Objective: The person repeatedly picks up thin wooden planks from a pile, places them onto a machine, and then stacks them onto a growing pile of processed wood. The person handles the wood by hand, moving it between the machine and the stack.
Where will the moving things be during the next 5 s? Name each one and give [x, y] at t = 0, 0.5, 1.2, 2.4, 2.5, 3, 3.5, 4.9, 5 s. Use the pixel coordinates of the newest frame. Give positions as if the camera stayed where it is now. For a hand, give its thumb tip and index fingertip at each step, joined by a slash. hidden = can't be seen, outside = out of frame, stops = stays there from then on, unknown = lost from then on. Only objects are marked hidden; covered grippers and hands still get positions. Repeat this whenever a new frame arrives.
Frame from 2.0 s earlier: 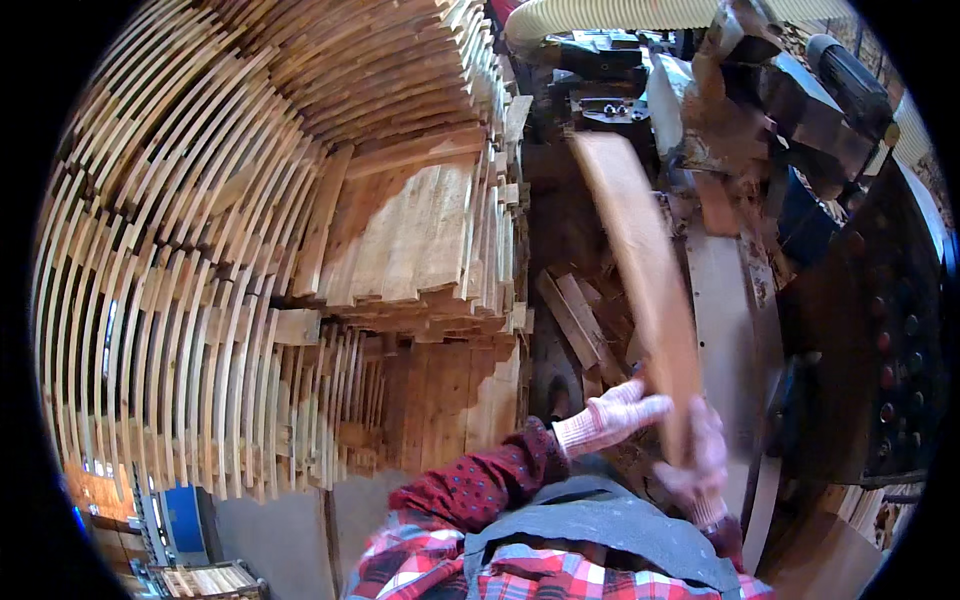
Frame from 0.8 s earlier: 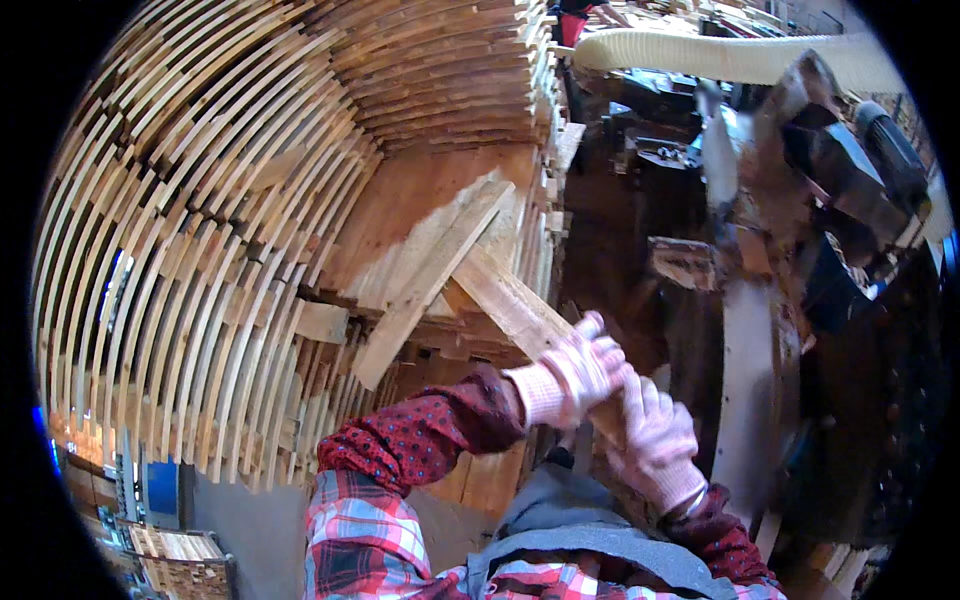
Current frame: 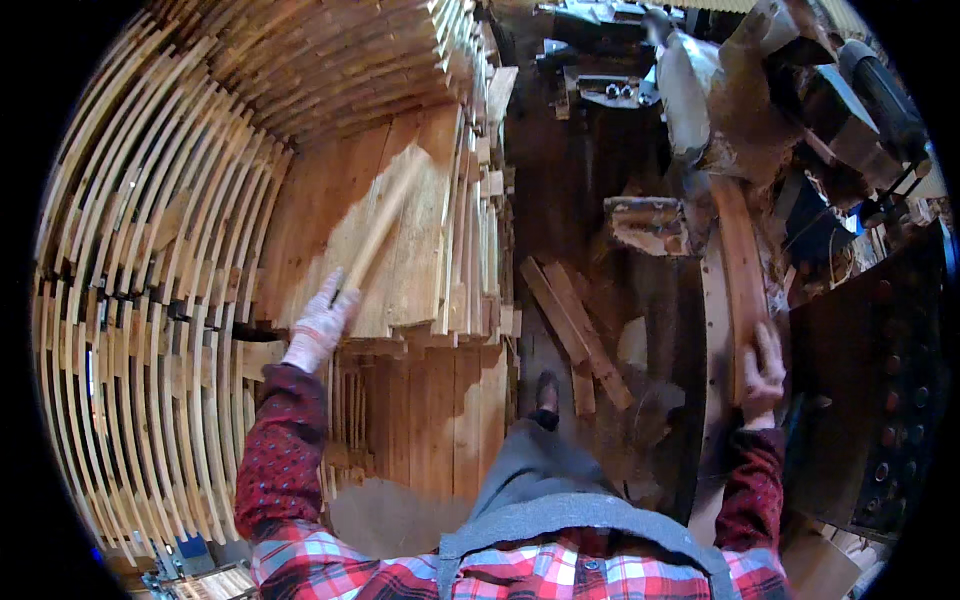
wooden plank: [742, 285] [748, 264] hidden hidden hidden hidden hidden hidden hidden
wooden plank: [378, 235] [613, 355] [747, 263] hidden hidden hidden hidden hidden hidden
wooden plank: [422, 240] [422, 240] [398, 176] [760, 259] [763, 251] [763, 251] hidden hidden hidden
wooden plank: hidden [358, 272] [358, 272] [373, 240] [396, 245] [730, 430] [748, 262] hidden hidden
wooden plank: hidden hidden hidden hidden hidden [330, 237] [350, 236] [721, 229] [721, 229]
wooden plank: hidden hidden [416, 277] [416, 277] [416, 277] [416, 277] [416, 277] [363, 347] [379, 359]
left hand: [356, 293]/[340, 274] [621, 400]/[630, 349] [382, 227]/[375, 210] [362, 240]/[362, 233] [393, 281]/[400, 269] [435, 235]/[386, 200] [340, 259]/[340, 251] [431, 379]/[406, 326] [446, 394]/[426, 344]
right hand: [751, 351]/[757, 330] [641, 512]/[680, 463] [742, 335]/[759, 311] [738, 319]/[753, 296] [694, 306]/[724, 271] [696, 537]/[730, 509] [744, 309]/[761, 286] [440, 382]/[428, 349] [454, 396]/[442, 365]

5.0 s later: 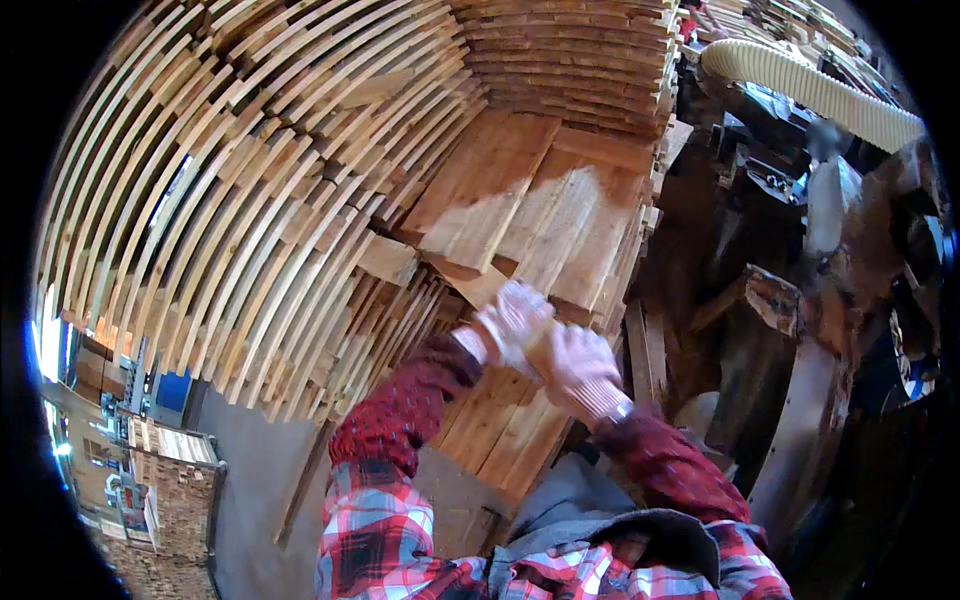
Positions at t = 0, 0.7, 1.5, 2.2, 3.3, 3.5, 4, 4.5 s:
wooden plank: [513, 312] [766, 504] [829, 335] hidden hidden hidden hidden hidden
wooden plank: [504, 190] [504, 190] [670, 316] [825, 338] hidden hidden hidden hidden
wooden plank: [473, 184] [473, 184] [473, 184] [487, 187] [824, 348] [842, 315] [842, 315] hidden
wooden plank: [447, 174] [447, 174] [447, 174] [447, 174] [468, 167] [515, 198] [784, 458] [837, 356]
left hand: [548, 375]/[552, 322] [644, 251]/[606, 203] [671, 439]/[666, 405] [489, 215]/[467, 202] [464, 215]/[425, 209] [499, 243]/[512, 241] [662, 335]/[687, 300] [589, 169]/[601, 149]
right hand: [561, 377]/[565, 344] [704, 585]/[733, 580] [664, 488]/[720, 430] [799, 452]/[812, 440] [796, 447]/[807, 432] [779, 386]/[800, 372] [691, 586]/[737, 568] [810, 434]/[823, 415]

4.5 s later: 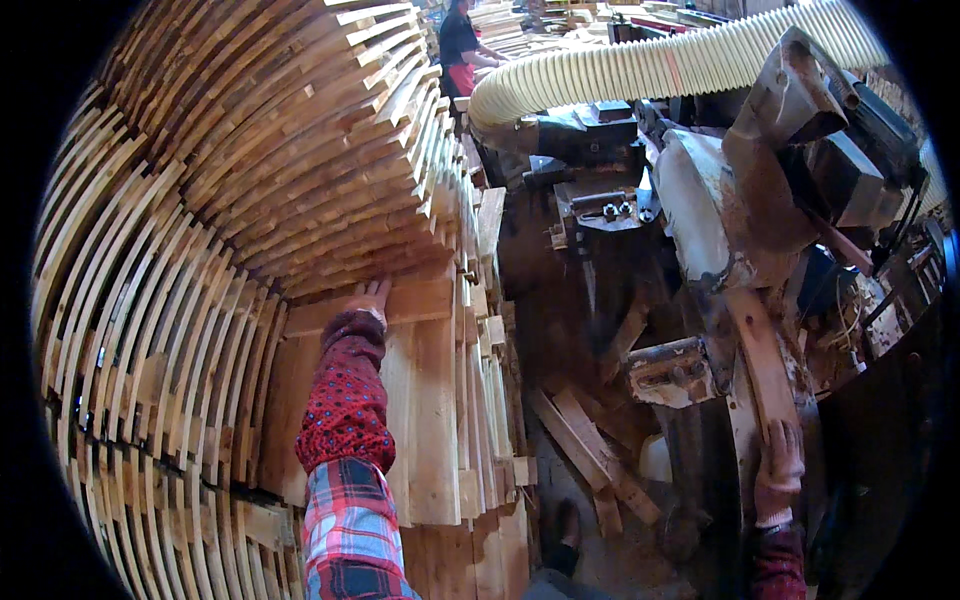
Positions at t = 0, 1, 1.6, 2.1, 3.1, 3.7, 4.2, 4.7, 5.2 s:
wooden plank: [369, 307] [776, 527] [773, 398] hidden hidden hidden hidden hidden hidden
wooden plank: [434, 412] [403, 381] [497, 484] [754, 505] [734, 307] hidden hidden hidden hidden
wooden plank: hidden outside outside [356, 406] [767, 536] [766, 376] hidden hidden hidden
wooden plank: hidden [313, 484] [313, 484] [313, 484] [313, 484] [387, 521] [770, 558] [756, 379] hidden
wooden plank: hidden hidden hidden hidden [286, 421] [286, 421] [286, 421] [315, 434] [757, 538]
wooden plank: hidden hidden [419, 507] [419, 507] [419, 507] [419, 507] [419, 507] [419, 507] [365, 490]
left hand: [383, 313]/[387, 280] [443, 431]/[396, 387] [554, 580]/[546, 557] [391, 434]/[348, 407] [395, 430]/[343, 398] [428, 528]/[418, 515] [366, 451]/[317, 429] [310, 457]/[311, 457] [405, 510]/[405, 467]
right hand: [772, 446]/[776, 421] outside/[768, 583] outside/[642, 567] outside/[773, 580] outside/[766, 591] [666, 483]/[703, 413] outside/[768, 594] [740, 403]/[750, 375] outside/[773, 583]

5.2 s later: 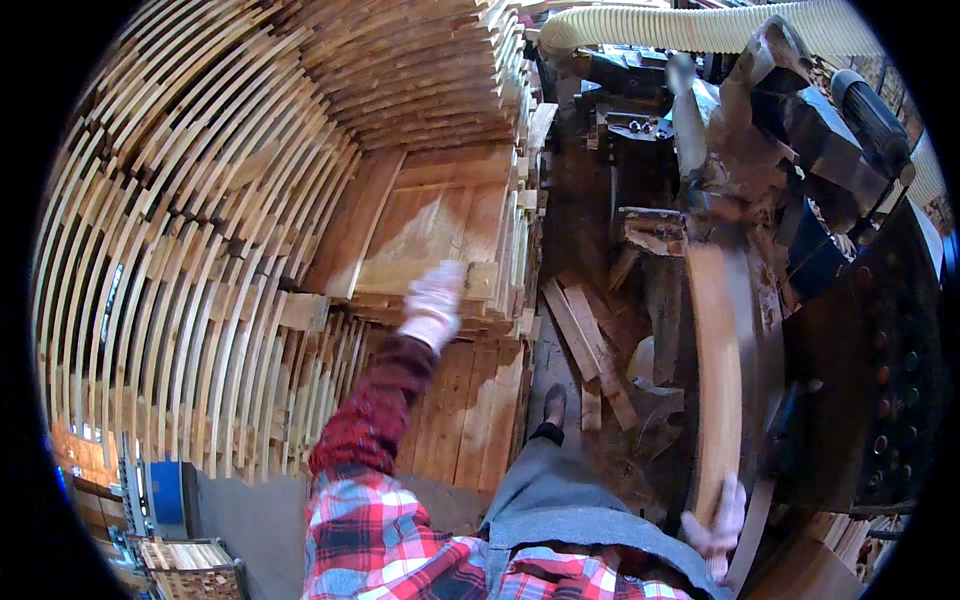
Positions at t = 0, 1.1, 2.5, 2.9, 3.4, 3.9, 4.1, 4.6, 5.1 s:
wooden plank: [717, 375] [719, 219] hidden hidden hidden hidden hidden hidden hidden
wooden plank: [423, 279] [691, 384] hidden hidden hidden hidden hidden hidden hidden
wooden plank: [357, 222] [357, 222] [716, 400] [735, 271] [713, 228] hidden hidden hidden hidden
wooden plank: hidden [339, 221] [339, 221] [368, 204] [456, 277] [720, 396] [729, 290] [722, 232] hidden
wooden plank: [450, 172] [450, 172] [450, 172] [450, 172] [450, 172] [450, 172] [425, 181] [504, 255] [720, 403]
left hand: [448, 303]/[459, 270] [686, 454]/[721, 440] [385, 256]/[347, 239] [372, 266]/[342, 254] [486, 352]/[503, 343] [523, 248]/[531, 223] [441, 194]/[444, 172] [537, 308]/[544, 299] [498, 257]/[471, 222]
right hand: [685, 517]/[731, 478] [685, 527]/[731, 499] [707, 509]/[727, 493] [754, 322]/[765, 303] [553, 443]/[591, 382] [682, 524]/[708, 504] [724, 411]/[741, 386] [587, 362]/[616, 302] [686, 525]/[711, 500]

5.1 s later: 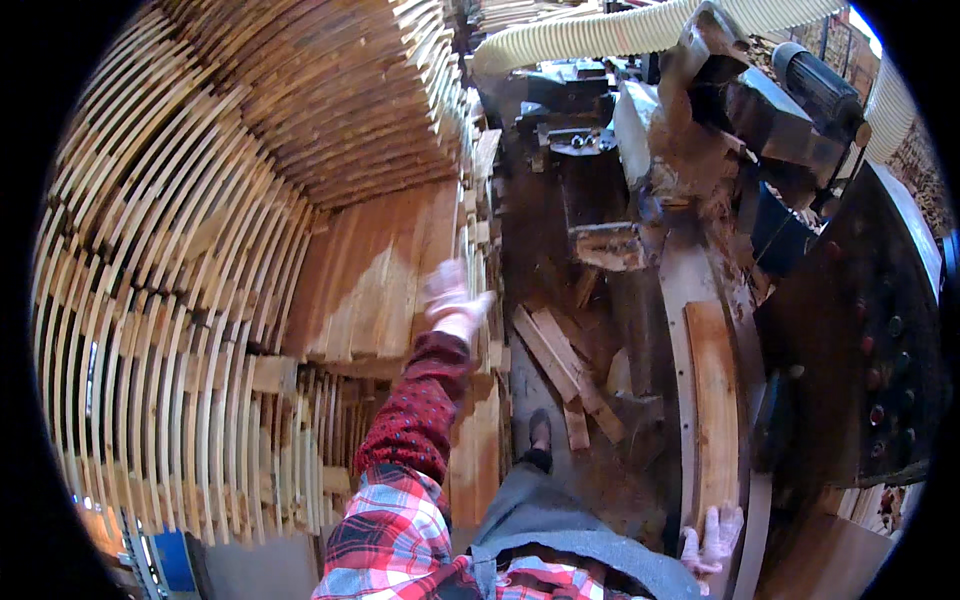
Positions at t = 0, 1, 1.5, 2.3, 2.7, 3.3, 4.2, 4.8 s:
wooden plank: [714, 412] [709, 236] hidden hidden hidden hidden hidden hidden
wooden plank: [438, 252] [701, 403] [716, 268] hidden hidden hidden hidden hidden
wooden plank: [402, 270] [402, 270] [439, 223] [721, 389] [709, 258] [707, 224] hidden hidden
wooden plank: [372, 273] [372, 273] [372, 273] [372, 273] [414, 233] [709, 386] [687, 243] hidden
wooden plank: hidden [375, 261] [375, 261] [375, 261] [375, 261] [375, 261] [501, 299] [718, 317]
wooden plank: hidden [446, 313] [446, 313] [446, 313] [446, 313] [446, 313] [446, 313] [430, 331]
left hand: [486, 292]/[457, 260] [591, 369]/[576, 319] [437, 278]/[423, 269] [442, 284]/[407, 265] [384, 284]/[380, 285] [536, 345]/[521, 309] [556, 385]/[545, 368] [406, 336]/[412, 310]
right hand: [696, 535]/[718, 508] [684, 535]/[720, 502] [730, 351]/[744, 321] [689, 513]/[720, 484] [722, 319]/[730, 302] [683, 528]/[729, 491] [576, 437]/[591, 379] [744, 430]/[746, 419]

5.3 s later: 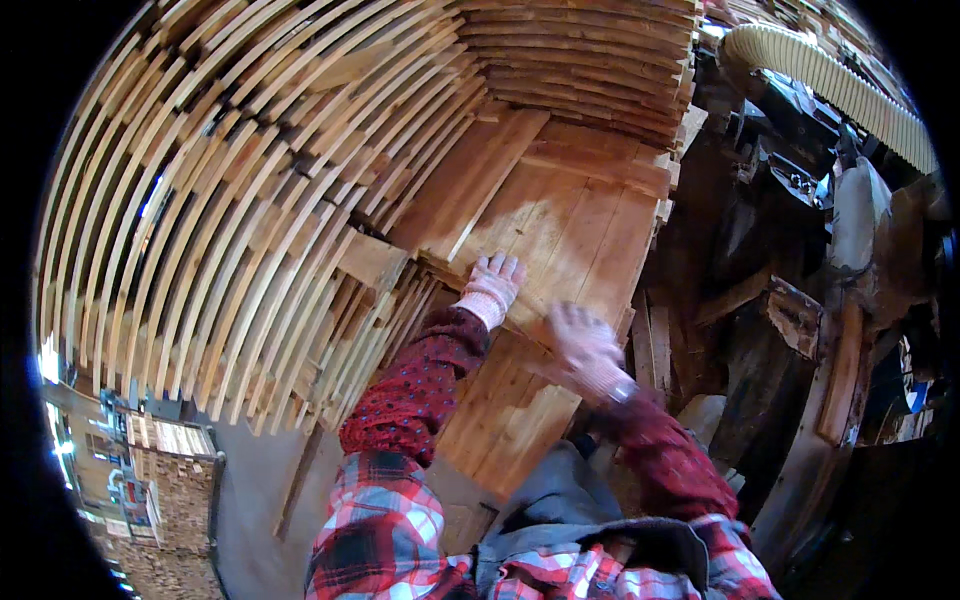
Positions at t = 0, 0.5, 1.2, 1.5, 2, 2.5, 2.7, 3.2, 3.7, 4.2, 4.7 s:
wooden plank: [510, 307] [654, 480] [835, 388] [854, 375] hidden hidden hidden hidden hidden hidden hidden
wooden plank: [486, 183] [486, 183] [484, 187] [579, 301] [781, 515] [835, 369] [854, 358] hidden hidden hidden hidden
wooden plank: [595, 163] [595, 163] [595, 163] [595, 163] [595, 163] [541, 195] [591, 326] [760, 493] [834, 390] stops
wooden plank: [442, 183] [442, 183] [442, 183] [442, 183] [442, 183] [442, 183] [442, 183] [442, 183] [442, 192] [489, 181] [497, 183]
left hand: [504, 289]/[517, 267] [650, 536]/[689, 519] [485, 233]/[466, 221] [586, 364]/[590, 359] [640, 258]/[659, 221] [592, 208]/[594, 201] [614, 370]/[618, 368] [712, 544]/[757, 531] [395, 253]/[411, 266] [503, 268]/[499, 271] [518, 222]/[476, 217]
right hand: [538, 363]/[556, 312] [673, 582]/[693, 566] [810, 449]/[823, 434] [677, 460]/[725, 412] [705, 599]/[729, 597] [826, 428]/[832, 416] [785, 425]/[797, 405] [692, 599]/[727, 582] [809, 480]/[819, 466] [721, 383]/[725, 362] [710, 466]/[716, 448]

